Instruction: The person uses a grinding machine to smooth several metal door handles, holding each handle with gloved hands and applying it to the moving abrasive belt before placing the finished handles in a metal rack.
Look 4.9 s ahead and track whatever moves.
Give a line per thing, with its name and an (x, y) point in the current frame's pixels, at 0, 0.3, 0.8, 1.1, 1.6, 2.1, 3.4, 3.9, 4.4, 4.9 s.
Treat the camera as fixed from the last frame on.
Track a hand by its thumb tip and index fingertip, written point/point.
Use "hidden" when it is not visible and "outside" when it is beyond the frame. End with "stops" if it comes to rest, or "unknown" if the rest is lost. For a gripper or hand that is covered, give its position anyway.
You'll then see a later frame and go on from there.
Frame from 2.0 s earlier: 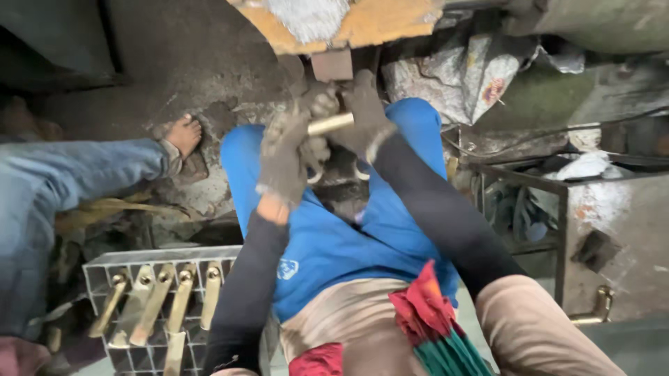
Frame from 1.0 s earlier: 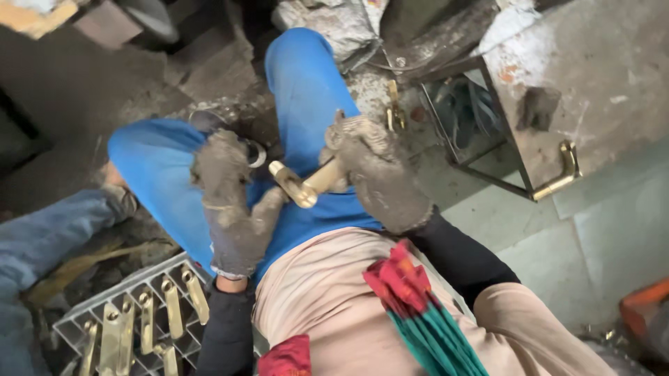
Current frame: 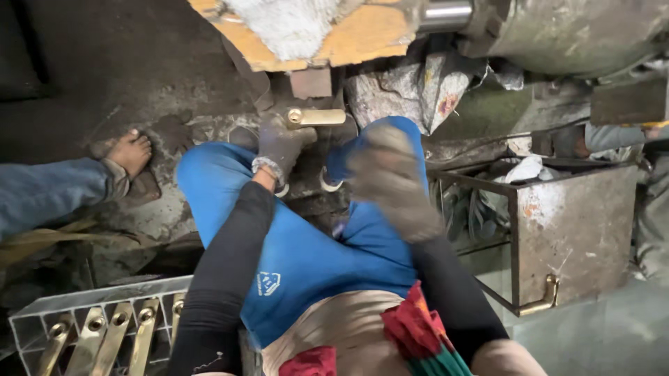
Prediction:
brass lever door handle: (316, 117) (301, 110) (329, 167) (350, 215) (326, 197) (322, 128) (306, 120) (303, 132) (298, 146) (336, 235)
dark polishing compound block: hidden hidden hidden (559, 256) (532, 258) stops
left hand: (308, 139)/(305, 128) (296, 125)/(296, 123) (325, 183)/(323, 158) (345, 222)/(349, 197) (320, 195)/(320, 175) (321, 144)/(324, 141) (311, 137)/(312, 131) (310, 132)/(307, 126) (291, 156)/(290, 152) (322, 223)/(324, 198)
right hand: (393, 171)/(380, 153) (311, 135)/(296, 125) (496, 208)/(499, 207) (512, 231)/(526, 245) (322, 222)/(326, 212) (308, 139)/(302, 132) (311, 140)/(302, 133) (298, 126)/(311, 143) (292, 176)/(282, 166) (327, 283)/(325, 239)

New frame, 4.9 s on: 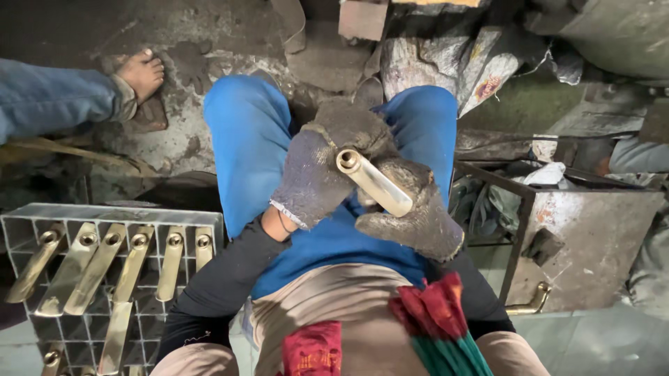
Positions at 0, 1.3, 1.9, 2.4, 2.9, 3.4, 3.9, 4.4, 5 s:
brass lever door handle: (373, 182) (338, 70) (362, 150) (342, 72) (322, 112) (380, 169) (347, 82) (366, 86) (367, 83)
left hand: (359, 169)/(367, 142) (325, 87)/(321, 86) (355, 149)/(354, 119) (351, 91)/(348, 87) (328, 98)/(330, 88) (361, 154)/(365, 154) (327, 55)/(349, 88) (330, 67)/(354, 91) (337, 72)/(353, 88)
right hand: (357, 228)/(362, 184) (329, 101)/(326, 101) (350, 179)/(354, 156) (351, 98)/(341, 78) (343, 152)/(343, 141) (382, 164)/(385, 149) (343, 83)/(346, 74) (358, 86)/(358, 74) (356, 100)/(356, 90)

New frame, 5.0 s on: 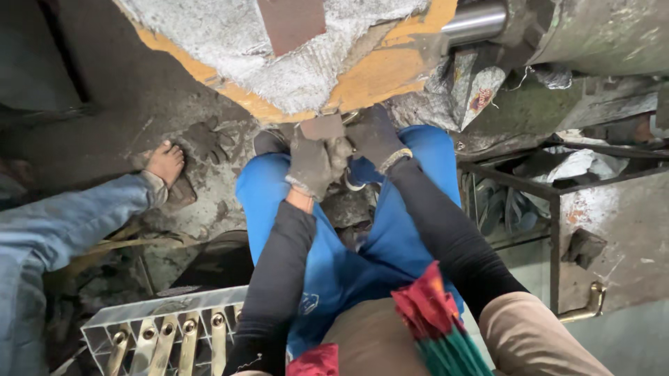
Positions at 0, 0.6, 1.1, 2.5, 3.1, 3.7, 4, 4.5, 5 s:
brass lever door handle: (348, 116) (358, 145) (368, 175) (329, 121) (343, 102) (384, 250) (391, 240) (376, 221) (372, 221)
left hand: (311, 119)/(334, 127) (311, 128)/(329, 127) (308, 175)/(368, 186) (282, 121)/(310, 130) (302, 107)/(326, 112) (332, 257)/(335, 231) (331, 251)/(333, 231) (324, 243)/(324, 224) (327, 247)/(350, 217)
right hand: (344, 133)/(341, 122) (338, 128)/(335, 112) (377, 165)/(379, 152) (318, 127)/(320, 107) (339, 119)/(340, 100) (396, 220)/(397, 214) (412, 219)/(408, 203) (380, 204)/(389, 186) (378, 216)/(391, 194)

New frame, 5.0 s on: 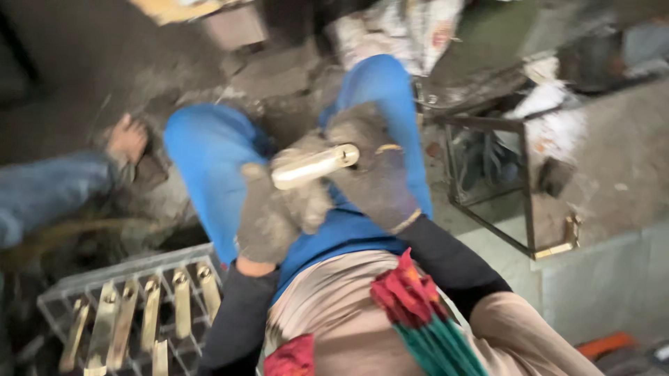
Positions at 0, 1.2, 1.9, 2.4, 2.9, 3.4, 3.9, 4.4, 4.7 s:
brass lever door handle: (315, 167) (294, 170) (297, 171) (290, 173) (325, 171) (320, 177) (476, 188) (615, 207) (600, 213)
dark polishing compound block: (554, 178) (391, 134) (311, 151) (385, 129) (560, 139) (532, 152) stops
left hand: (268, 197)/(295, 170) (338, 189)/(326, 171) (337, 185)/(324, 183) (327, 194)/(320, 183) (333, 203)/(332, 179) (341, 203)/(336, 173) (408, 224)/(406, 211) (388, 198)/(395, 169) (371, 178)/(377, 152)
right hand: (320, 161)/(330, 136) (398, 157)/(401, 118) (320, 169)/(313, 132) (379, 151)/(396, 109) (521, 132)/(533, 131) (466, 149)/(479, 150) (400, 226)/(409, 181) (542, 224)/(535, 228) (573, 229)/(562, 228)

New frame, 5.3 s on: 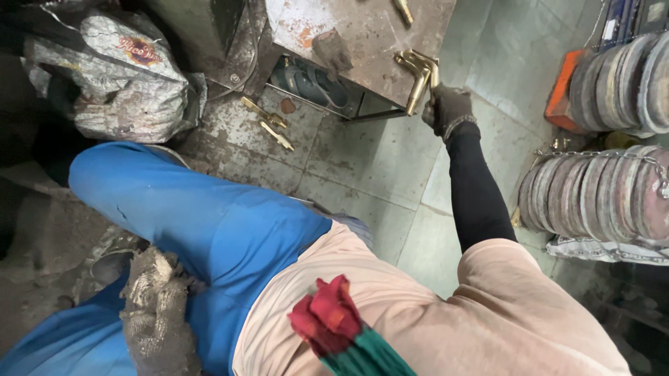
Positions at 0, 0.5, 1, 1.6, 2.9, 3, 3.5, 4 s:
brass lever door handle: (402, 8) (402, 8) (402, 8) outside (68, 287) (67, 268) (86, 269) (104, 271)
dark polishing compound block: (331, 50) (331, 50) (331, 50) (331, 50) (294, 13) (290, 10) outside outside
left hand: (186, 268)/(167, 246) (188, 269)/(174, 249) (170, 262)/(157, 242) (175, 253)/(163, 237) (101, 248)/(95, 232) (96, 219)/(90, 207) (135, 178)/(123, 164) (98, 274)/(80, 237)
right hand: (425, 104)/(428, 105) (417, 101)/(421, 90) (437, 87)/(440, 92) (405, 3)/outside (310, 29)/(324, 16) (266, 43)/(282, 28) (26, 233)/(23, 218) (296, 20)/(311, 7)

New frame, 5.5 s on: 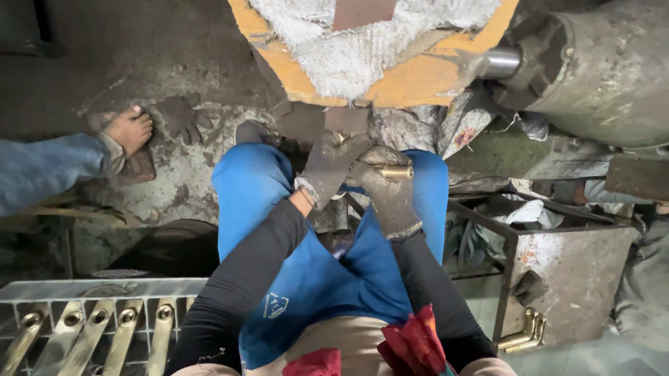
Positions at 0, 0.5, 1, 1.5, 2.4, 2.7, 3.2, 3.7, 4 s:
brass lever door handle: (374, 167) (377, 149) (381, 188) (377, 183) (410, 298) (406, 296) (373, 205) (378, 176) (367, 164)
left hand: (365, 145)/(357, 140) (357, 139)/(358, 135) (378, 163)/(364, 163) (370, 152)/(356, 154) (402, 307)/(399, 263) (396, 310)/(413, 285) (368, 187)/(364, 184) (362, 151)/(352, 142) (362, 142)/(361, 139)
right hand: (364, 173)/(364, 161) (368, 146)/(364, 139) (364, 196)/(365, 181) (356, 197)/(351, 183) (382, 279)/(391, 272) (381, 286)/(383, 276) (362, 220)/(353, 207) (356, 173)/(348, 169) (351, 172)/(348, 159)

